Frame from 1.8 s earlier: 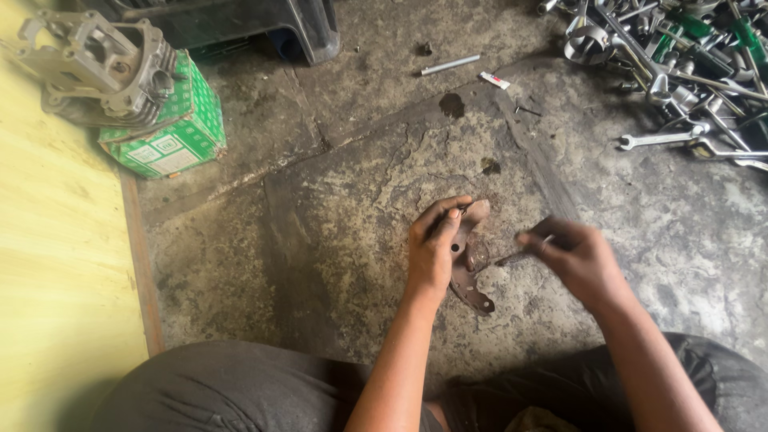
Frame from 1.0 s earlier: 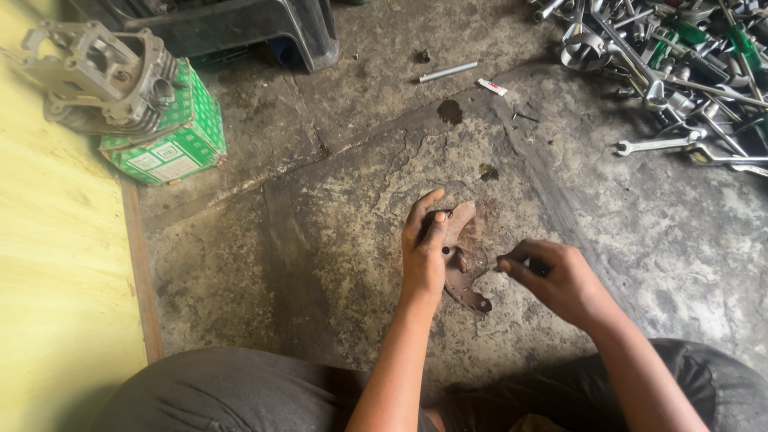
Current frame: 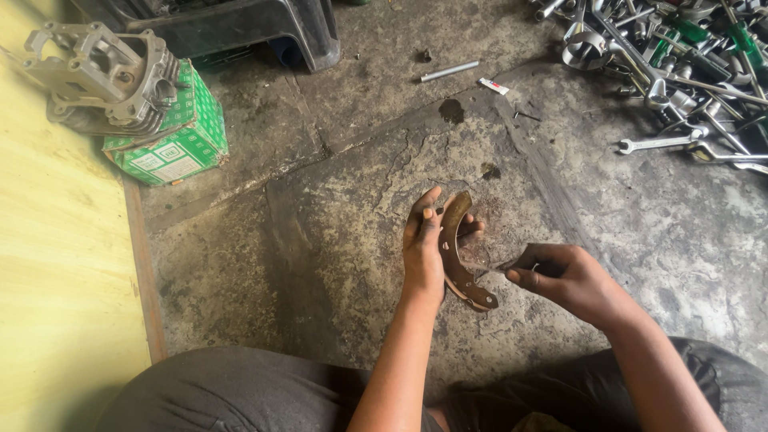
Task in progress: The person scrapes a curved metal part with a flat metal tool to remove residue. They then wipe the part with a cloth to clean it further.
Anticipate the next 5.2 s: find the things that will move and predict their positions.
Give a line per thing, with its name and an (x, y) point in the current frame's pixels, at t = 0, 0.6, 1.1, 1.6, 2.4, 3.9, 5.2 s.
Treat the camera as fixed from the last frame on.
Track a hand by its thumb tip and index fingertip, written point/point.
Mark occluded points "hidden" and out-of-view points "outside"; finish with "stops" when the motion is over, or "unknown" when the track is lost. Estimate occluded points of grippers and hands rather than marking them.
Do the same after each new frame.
curved rusty brake shoe: (451, 254) (463, 262) (465, 264) (458, 263) (462, 262) (466, 270) (457, 259)
flat silver saw blade piece: (494, 271) (496, 268) (497, 267) (496, 242) (493, 261) (506, 236) (500, 235)
left hand: (428, 209)/(440, 188) (451, 213)/(480, 201) (453, 213)/(482, 200) (449, 214)/(484, 203) (453, 215)/(478, 201) (468, 215)/(506, 229) (451, 209)/(488, 214)
right hand: (509, 278)/(518, 282) (512, 271)/(513, 276) (513, 267)/(511, 268) (507, 259)/(505, 261) (508, 259)/(510, 262) (516, 261)/(520, 266) (509, 246)/(512, 252)

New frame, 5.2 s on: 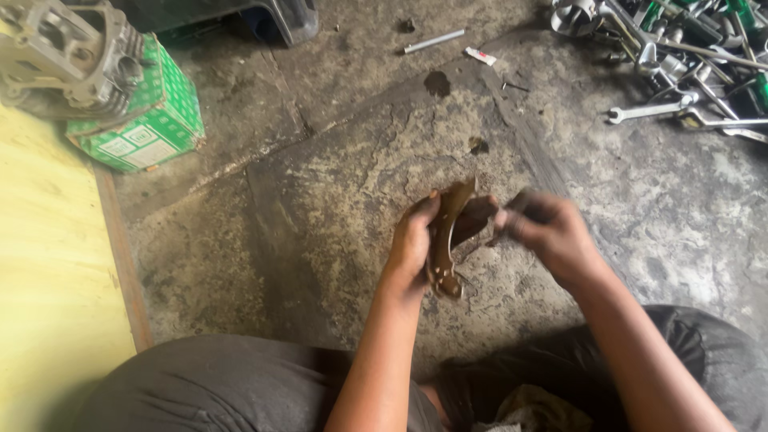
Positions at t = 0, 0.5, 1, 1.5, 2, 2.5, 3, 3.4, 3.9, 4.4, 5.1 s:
curved rusty brake shoe: (443, 240) (450, 250) (451, 243) (450, 245) (448, 240) (452, 254) (456, 258) (451, 248) (451, 242) (433, 241) (437, 234)
flat silver saw blade piece: (486, 214) (490, 215) (474, 250) (477, 213) (479, 208) (606, 148) (517, 207) (468, 261) (488, 229) (467, 223) (477, 235)
left hand: (435, 188)/(473, 193) (444, 198)/(477, 202) (445, 196)/(479, 196) (436, 196)/(476, 201) (442, 204)/(472, 197) (458, 206)/(493, 207) (465, 214)/(485, 213) (453, 203)/(477, 208) (425, 200)/(485, 211) (421, 209)/(448, 202) (426, 204)/(452, 199)
right hand: (496, 225)/(499, 230) (499, 230)/(503, 234) (509, 243)/(506, 243) (502, 234)/(502, 235) (497, 234)/(496, 234) (606, 174)/(616, 194) (518, 227)/(525, 224) (479, 270)/(486, 274) (495, 234)/(501, 247) (467, 235)/(471, 248) (482, 229)/(490, 236)

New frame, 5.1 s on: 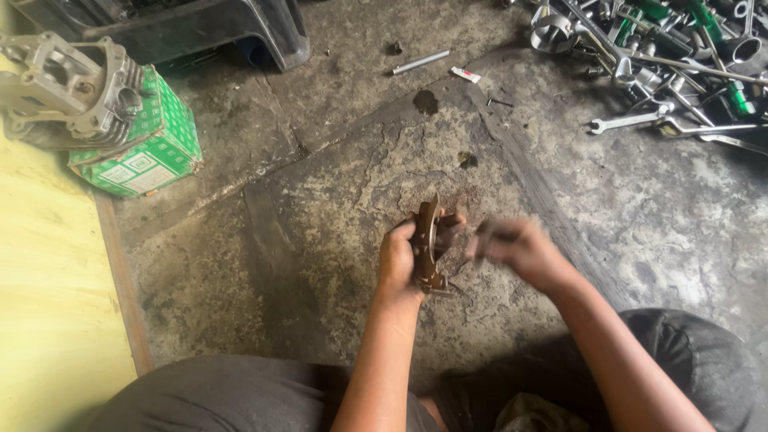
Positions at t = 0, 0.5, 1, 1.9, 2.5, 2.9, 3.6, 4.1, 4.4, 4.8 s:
curved rusty brake shoe: (426, 246) (429, 251) (424, 240) (488, 267) (485, 245) (476, 244) (461, 295) (448, 287) (452, 284) (462, 285)
flat silver saw blade piece: (462, 246) (515, 252) (573, 266) stops
long grey rag: (530, 414) (530, 414) (506, 422) (542, 285) (518, 278) (525, 281) (576, 340) (575, 367) (569, 349) (558, 341)
left hand: (415, 217)/(440, 212) (409, 206)/(435, 199) (405, 206)/(429, 200) (533, 282)/(519, 263) (526, 248)/(514, 241) (516, 248)/(504, 242) (459, 212)/(470, 221) (442, 199)/(448, 214) (438, 208)/(454, 221) (453, 213)/(470, 229)
right hand: (470, 239)/(478, 245) (535, 258)/(547, 250) (521, 426)/(506, 411) (584, 238)/(589, 201) (539, 277)/(528, 274) (604, 244)/(568, 242) (676, 262)/(679, 230) (548, 324)/(579, 327) (563, 286)/(559, 283) (562, 288)/(544, 271)

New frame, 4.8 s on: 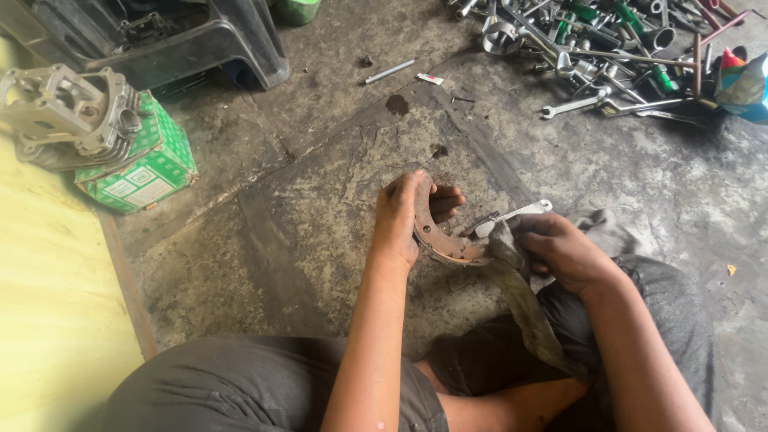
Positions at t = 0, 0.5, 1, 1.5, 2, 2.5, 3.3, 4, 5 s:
curved rusty brake shoe: (430, 230) (447, 231) (449, 230) (469, 180) (464, 181) (491, 190) (487, 190) (493, 186) (502, 200)
long grey rag: (516, 278) (509, 288) (508, 286) (497, 281) (475, 272) (491, 275) (472, 262) (478, 261) (544, 196)
left hand: (417, 172)/(431, 185) (451, 179)/(463, 194) (454, 182)/(464, 191) (483, 183)/(470, 154) (461, 174)/(464, 161) (479, 182)/(489, 174) (472, 183)/(480, 176) (476, 183)/(487, 175) (505, 210)/(495, 187)
right hand: (518, 240)/(503, 230) (464, 265)/(475, 261) (467, 264)/(471, 261) (472, 233)/(471, 229) (471, 246)/(464, 241) (476, 236)/(471, 235) (484, 209)/(471, 214) (487, 204)/(474, 210) (575, 170)/(564, 166)

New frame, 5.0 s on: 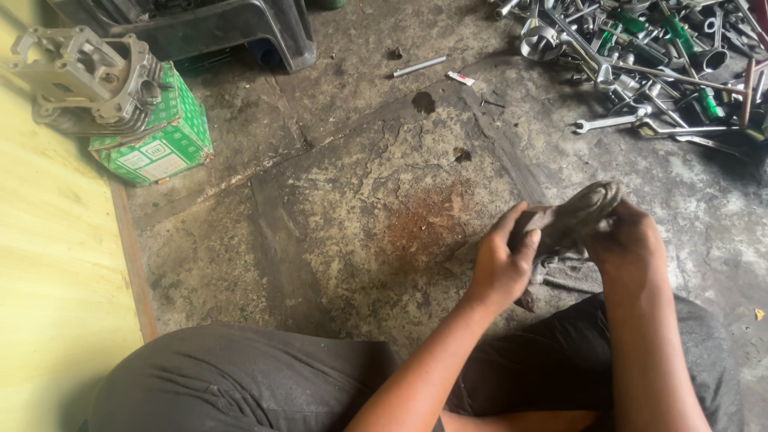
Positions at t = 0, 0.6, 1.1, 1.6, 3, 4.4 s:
curved rusty brake shoe: (534, 223) (484, 219) (502, 227) (498, 195) (538, 234) (508, 222)
long grey rag: (578, 222) (547, 220) (531, 219) (496, 249) (550, 218) (560, 226)
left hand: (537, 235)/(527, 208) (480, 186)/(483, 165) (502, 202)/(484, 165) (486, 191)/(492, 176) (529, 204)/(533, 188) (506, 195)/(515, 195)
right hand: (614, 198)/(603, 191) (577, 202)/(557, 182) (541, 199)/(529, 191) (490, 247)/(480, 231) (574, 194)/(557, 212) (561, 222)/(560, 204)

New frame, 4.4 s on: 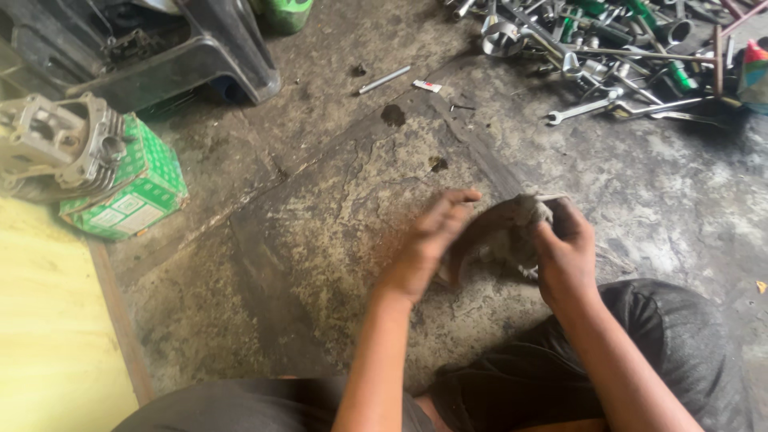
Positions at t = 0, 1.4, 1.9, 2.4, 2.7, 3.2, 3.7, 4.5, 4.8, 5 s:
curved rusty brake shoe: (476, 230) (459, 229) (452, 224) (467, 227) (469, 228) (475, 230) (469, 229) (443, 222) (442, 222) (434, 222)
long grey rag: (528, 228) (532, 217) (511, 229) (507, 229) (506, 238) (513, 223) (497, 223) (487, 235) (470, 231) (472, 223)
left hand: (461, 212)/(476, 206) (465, 228)/(463, 235) (461, 225)/(457, 232) (475, 234)/(456, 228) (477, 238)/(465, 234) (487, 240)/(483, 246) (471, 243)/(469, 241) (454, 216)/(443, 234) (450, 217)/(448, 240) (443, 217)/(438, 248)
right hand: (529, 224)/(525, 205) (563, 197)/(551, 185) (527, 218)/(516, 202) (520, 237)/(518, 196) (524, 237)/(505, 211) (516, 206)/(509, 195) (510, 216)/(498, 203) (509, 211)/(492, 209) (482, 250)/(470, 238) (475, 251)/(464, 244)

